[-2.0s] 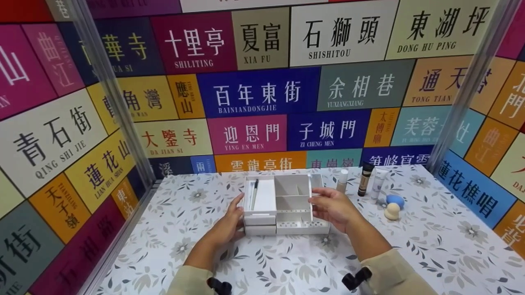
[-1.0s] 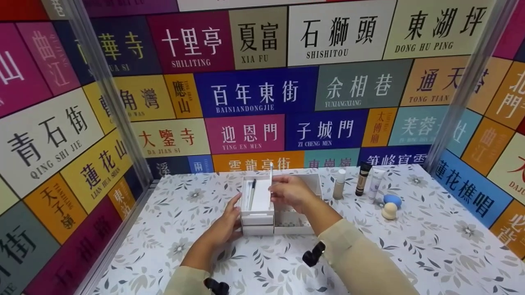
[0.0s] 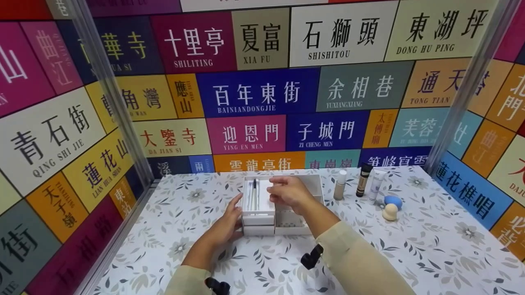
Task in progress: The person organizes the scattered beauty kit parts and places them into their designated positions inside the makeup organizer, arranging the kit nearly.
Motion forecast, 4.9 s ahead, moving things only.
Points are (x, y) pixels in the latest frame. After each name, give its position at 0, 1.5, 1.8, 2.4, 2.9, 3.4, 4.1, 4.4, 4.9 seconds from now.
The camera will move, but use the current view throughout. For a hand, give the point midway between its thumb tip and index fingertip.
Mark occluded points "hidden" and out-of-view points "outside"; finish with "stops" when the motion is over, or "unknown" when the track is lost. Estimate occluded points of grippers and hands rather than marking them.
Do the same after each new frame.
beige makeup sponge: (390, 212) (390, 212) (390, 212) (390, 212) (390, 212) (389, 212) (381, 210) (379, 206) (358, 201)
right hand: (274, 181) (350, 183) (368, 184) (395, 187) (399, 197) (399, 204) (389, 206) (386, 202) (364, 197)

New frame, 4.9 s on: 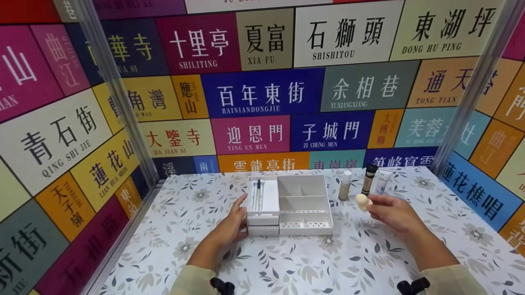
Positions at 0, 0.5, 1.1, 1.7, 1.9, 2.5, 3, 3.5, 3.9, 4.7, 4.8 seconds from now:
beige makeup sponge: (363, 202) (340, 201) (308, 199) (296, 209) (295, 211) (290, 223) stops
right hand: (370, 197) (348, 195) (316, 196) (304, 204) (304, 206) (306, 207) (309, 203) (319, 195) (339, 192) (379, 193) (384, 193)

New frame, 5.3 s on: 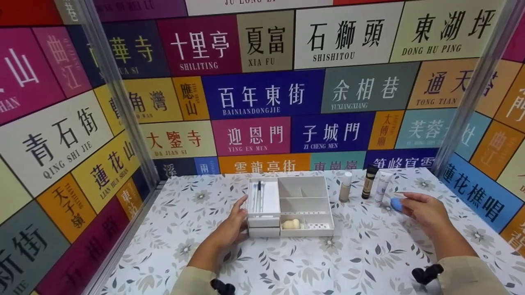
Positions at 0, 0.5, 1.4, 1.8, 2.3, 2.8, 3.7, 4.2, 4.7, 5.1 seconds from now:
blue makeup sponge: (397, 204) (399, 205) (400, 205) (390, 206) (365, 202) (336, 206) (321, 217) (320, 223) stops
right hand: (406, 192) (413, 197) (409, 200) (398, 199) (373, 196) (346, 200) (331, 211) (334, 210) (341, 204) (350, 196)

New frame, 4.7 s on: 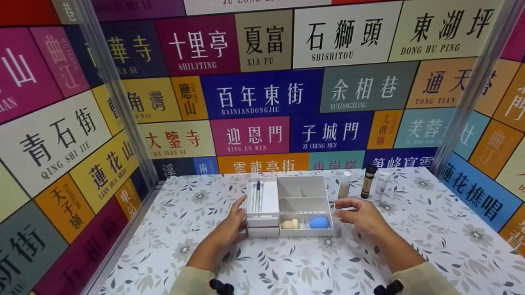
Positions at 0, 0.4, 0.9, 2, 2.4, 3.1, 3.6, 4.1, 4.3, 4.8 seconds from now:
white cosmetic tube: (381, 185) (381, 185) (381, 185) (381, 185) (380, 186) (377, 189) (363, 185) (325, 175) (311, 173) (290, 178)
right hand: (340, 203) (349, 196) (365, 188) (395, 171) (391, 171) (388, 174) (372, 169) (337, 159) (322, 158) (299, 165)

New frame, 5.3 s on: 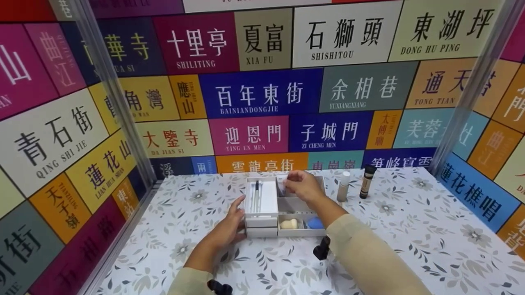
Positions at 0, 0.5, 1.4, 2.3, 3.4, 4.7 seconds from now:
black and gold cosmetic tube: (367, 182) (367, 182) (367, 182) (367, 182) (367, 182) (350, 184)
right hand: (289, 176) (290, 175) (328, 175) (366, 179) (376, 170) (358, 169)

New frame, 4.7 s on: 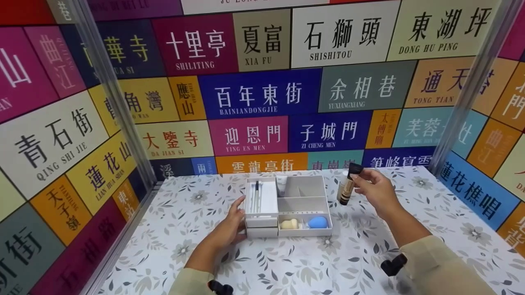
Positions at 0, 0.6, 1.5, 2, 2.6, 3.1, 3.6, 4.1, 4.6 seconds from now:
black and gold cosmetic tube: (349, 184) (334, 181) (304, 176) (295, 183) stops
right hand: (357, 169) (342, 166) (313, 162) (301, 175) (299, 179) (300, 177) (316, 173) (336, 174) (351, 177)

